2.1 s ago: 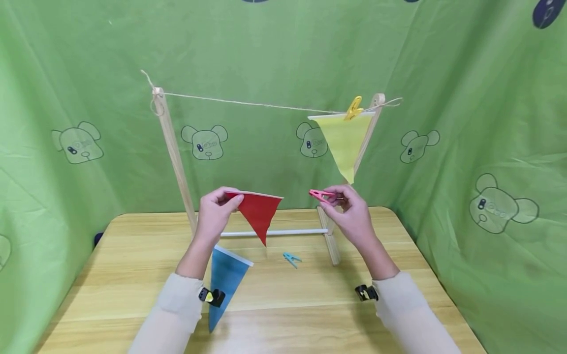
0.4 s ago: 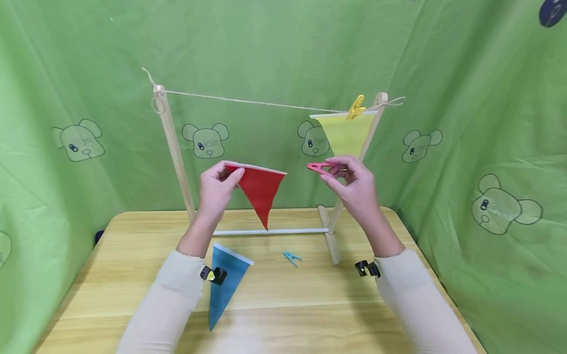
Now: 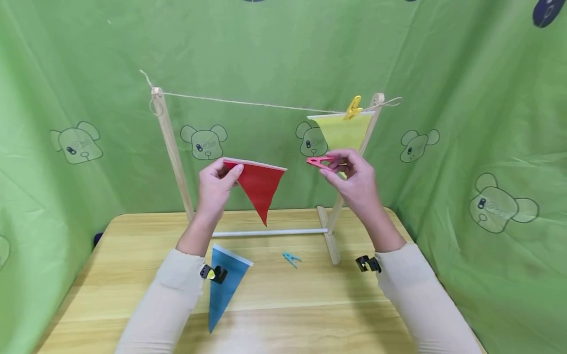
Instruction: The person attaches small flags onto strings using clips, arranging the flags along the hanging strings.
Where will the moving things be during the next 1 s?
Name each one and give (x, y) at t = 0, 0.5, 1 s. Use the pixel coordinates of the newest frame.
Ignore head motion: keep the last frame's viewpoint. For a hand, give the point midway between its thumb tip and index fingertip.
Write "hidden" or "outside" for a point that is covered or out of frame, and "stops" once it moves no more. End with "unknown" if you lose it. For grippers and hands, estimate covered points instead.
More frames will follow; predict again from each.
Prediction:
red triangular flag: (260, 185) (262, 179) (265, 172)
red clothespin: (319, 162) (319, 153) (313, 139)
left hand: (256, 165) (256, 158) (260, 151)
right hand: (337, 164) (338, 154) (332, 139)

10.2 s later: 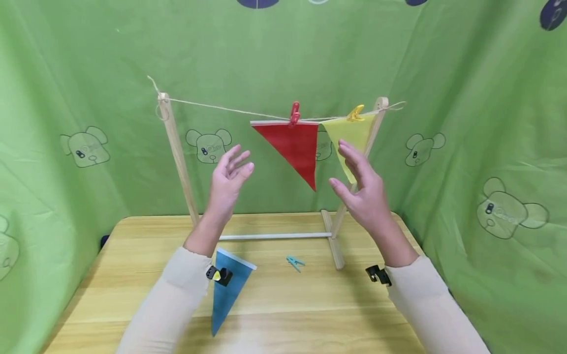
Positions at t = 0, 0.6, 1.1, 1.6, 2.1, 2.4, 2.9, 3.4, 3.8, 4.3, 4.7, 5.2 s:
left hand: (261, 154) (261, 171) (262, 192) (255, 209) (248, 221) (244, 229) (240, 238) (239, 246) (239, 249) stops
right hand: (347, 165) (340, 189) (332, 208) (331, 223) (323, 240) (320, 247) (316, 256) (313, 259) (311, 262) stops

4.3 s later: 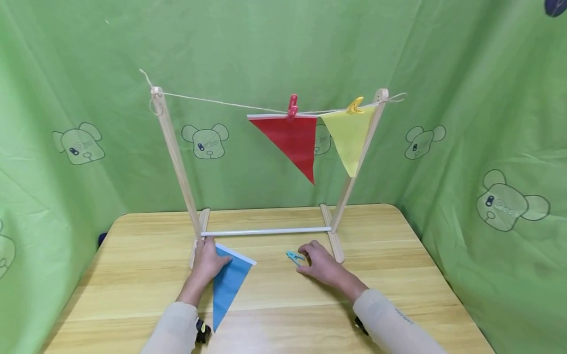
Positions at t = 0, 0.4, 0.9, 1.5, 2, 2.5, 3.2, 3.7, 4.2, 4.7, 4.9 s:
blue triangular flag: (229, 279) (229, 279) (228, 278) (230, 277) (230, 276) (232, 277) (230, 277) (239, 280) (244, 278) stops

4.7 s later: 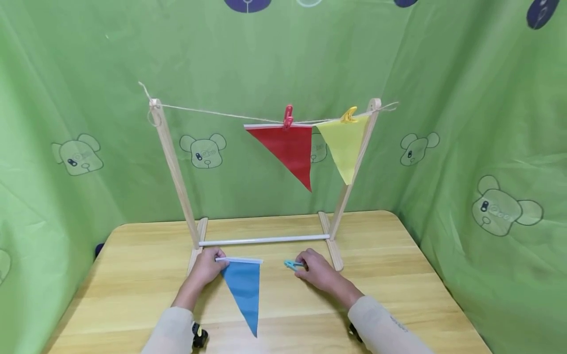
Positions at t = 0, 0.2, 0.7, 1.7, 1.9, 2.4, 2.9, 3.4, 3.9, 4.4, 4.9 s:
blue triangular flag: (245, 285) (245, 285) (246, 281) (247, 271) (245, 268) (243, 262) (241, 245) (238, 240) (236, 231) (234, 226) (233, 219)
blue clothespin: (293, 265) (293, 264) (294, 264) (297, 241) (298, 239) (298, 231) (296, 224) (296, 213) (294, 207) (293, 197) (291, 184)
left hand: (241, 260) (240, 261) (241, 259) (243, 248) (241, 248) (240, 240) (238, 232) (237, 224) (236, 213) (234, 207) (230, 200)
right hand: (309, 266) (309, 267) (311, 266) (314, 243) (315, 240) (314, 233) (313, 225) (314, 214) (313, 208) (313, 199) (311, 185)

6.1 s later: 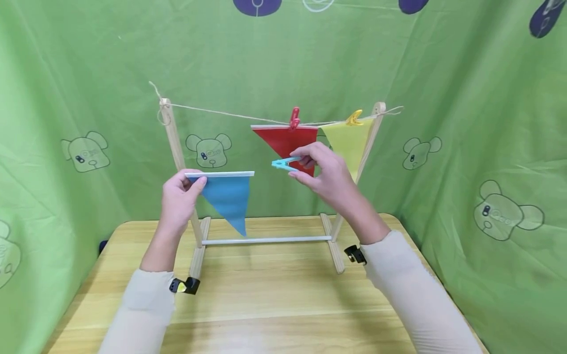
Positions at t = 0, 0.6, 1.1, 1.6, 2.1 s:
blue triangular flag: (229, 195) (228, 188) (228, 181) (228, 173) (225, 164)
blue clothespin: (284, 163) (281, 150) (277, 139) (267, 119) (257, 108)
left hand: (221, 177) (220, 167) (220, 160) (219, 150) (215, 138)
right hand: (305, 166) (302, 152) (299, 141) (288, 120) (278, 108)

